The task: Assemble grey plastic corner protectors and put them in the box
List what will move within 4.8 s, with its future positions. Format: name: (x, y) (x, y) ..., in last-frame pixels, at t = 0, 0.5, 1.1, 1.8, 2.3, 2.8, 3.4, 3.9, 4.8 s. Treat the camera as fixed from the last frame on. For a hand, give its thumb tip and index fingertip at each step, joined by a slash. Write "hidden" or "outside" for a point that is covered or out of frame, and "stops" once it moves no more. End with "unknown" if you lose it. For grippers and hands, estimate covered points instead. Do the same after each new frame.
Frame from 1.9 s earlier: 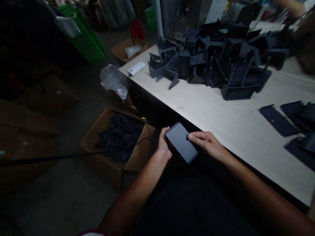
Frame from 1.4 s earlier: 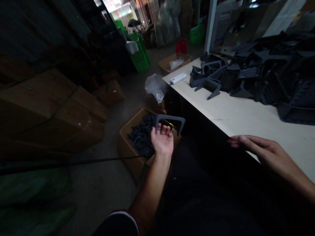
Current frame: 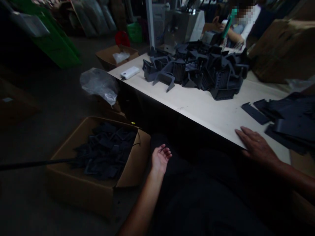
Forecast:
grey ribbed U-shaped bracket: (224, 94) (224, 94) (224, 94) (224, 94) (224, 94) (224, 94) (224, 94) (223, 92) (203, 97)
left hand: (162, 148)/(164, 146) (174, 133)/(177, 131) (193, 155)/(196, 158) (219, 165)/(221, 171) (250, 167)/(247, 173) (228, 143)/(225, 150) (219, 119)/(216, 127) (226, 90)/(227, 83) (205, 91)/(204, 91)

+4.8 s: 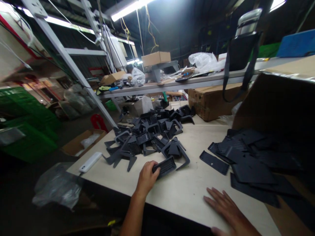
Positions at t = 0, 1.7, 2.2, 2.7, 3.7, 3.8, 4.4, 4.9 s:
grey ribbed U-shaped bracket: (165, 167) (156, 208) (160, 201) (171, 210) (176, 192) (176, 192) (178, 198) (175, 202)
flat grey cover plate: (214, 163) (214, 163) (214, 163) (206, 183) (181, 202) (181, 203) (186, 212) (181, 212)
left hand: (158, 168)/(158, 168) (143, 200)/(163, 188) (149, 200)/(163, 185) (155, 188)/(181, 201) (164, 183)/(178, 182) (164, 184)/(178, 182) (164, 185)/(178, 180) (164, 180)/(166, 186)

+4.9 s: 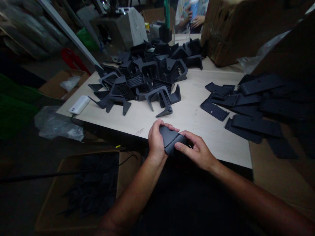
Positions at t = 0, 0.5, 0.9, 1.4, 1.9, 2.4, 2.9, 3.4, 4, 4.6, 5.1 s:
grey ribbed U-shaped bracket: (170, 138) (172, 138) (174, 136) (176, 142) (180, 145) (182, 147) (179, 124) (171, 133) (176, 144) (173, 138) (170, 143)
flat grey cover plate: (176, 144) (173, 144) (179, 140) (170, 137) hidden hidden hidden hidden (199, 147) (187, 138) (186, 142)
left hand: (162, 119)/(163, 125) (165, 113)/(166, 120) (164, 112)/(167, 122) (161, 116)/(165, 119) (168, 122)/(167, 134) (174, 134)/(166, 140) (170, 125)/(168, 132) (170, 122)/(175, 123) (168, 120)/(171, 124) (167, 124)/(169, 125) (160, 124)/(165, 127)
right hand: (174, 145)/(175, 141) (176, 146)/(177, 141) (174, 142)/(175, 137) (189, 138)/(185, 140) (184, 132)/(185, 143) (180, 129)/(191, 142) (189, 121)/(180, 126) (178, 140)/(171, 140) (180, 126)/(173, 130) (176, 144)/(171, 137) (182, 144)/(176, 142)

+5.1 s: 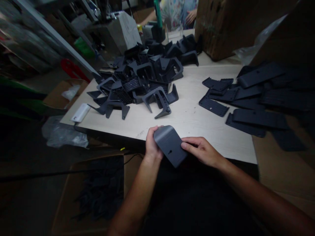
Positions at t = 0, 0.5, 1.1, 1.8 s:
grey ribbed U-shaped bracket: (169, 144) (184, 149) (182, 141) (168, 150)
flat grey cover plate: (172, 148) (185, 151) (179, 149) (171, 156)
left hand: (158, 126)/(164, 128) (175, 138)/(168, 147) (165, 130)/(176, 132) (162, 135)/(172, 140)
right hand: (181, 145)/(175, 143) (189, 135)/(185, 139) (187, 143)/(179, 141) (173, 151)/(168, 148)

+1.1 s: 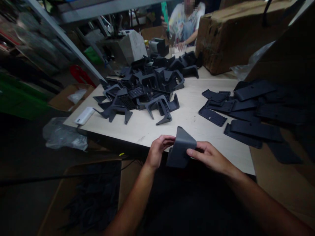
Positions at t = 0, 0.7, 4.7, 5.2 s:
grey ribbed U-shaped bracket: (181, 148) (168, 156) hidden hidden
flat grey cover plate: (179, 155) (170, 162) hidden hidden
left hand: (166, 137)/(176, 139) (163, 141)/(172, 146) (141, 174)/(140, 168) (151, 176)/(150, 168)
right hand: (187, 150)/(179, 147) (173, 157)/(168, 154) unknown

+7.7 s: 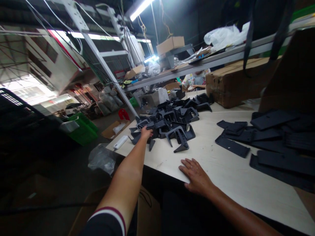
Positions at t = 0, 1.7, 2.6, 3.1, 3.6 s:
right hand: (187, 186)/(179, 167) (184, 185)/(179, 168) (171, 166)/(165, 156) (191, 175)/(186, 170) (212, 174)/(207, 161)

